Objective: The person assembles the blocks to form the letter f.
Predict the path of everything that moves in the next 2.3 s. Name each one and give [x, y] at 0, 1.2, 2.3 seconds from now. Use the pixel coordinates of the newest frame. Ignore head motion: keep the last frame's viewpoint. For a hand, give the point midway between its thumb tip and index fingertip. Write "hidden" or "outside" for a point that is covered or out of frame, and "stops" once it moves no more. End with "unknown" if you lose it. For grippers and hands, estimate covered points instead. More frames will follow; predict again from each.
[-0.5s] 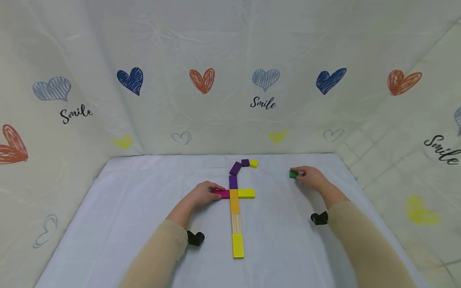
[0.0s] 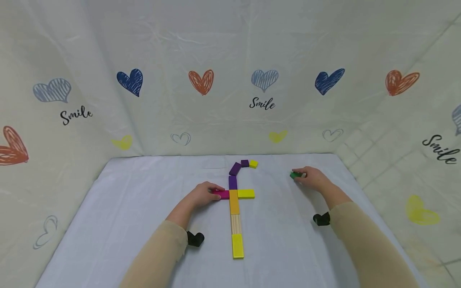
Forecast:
small green block: [295, 175] [268, 172] [261, 169]
right hand: [301, 176] [274, 173] [266, 171]

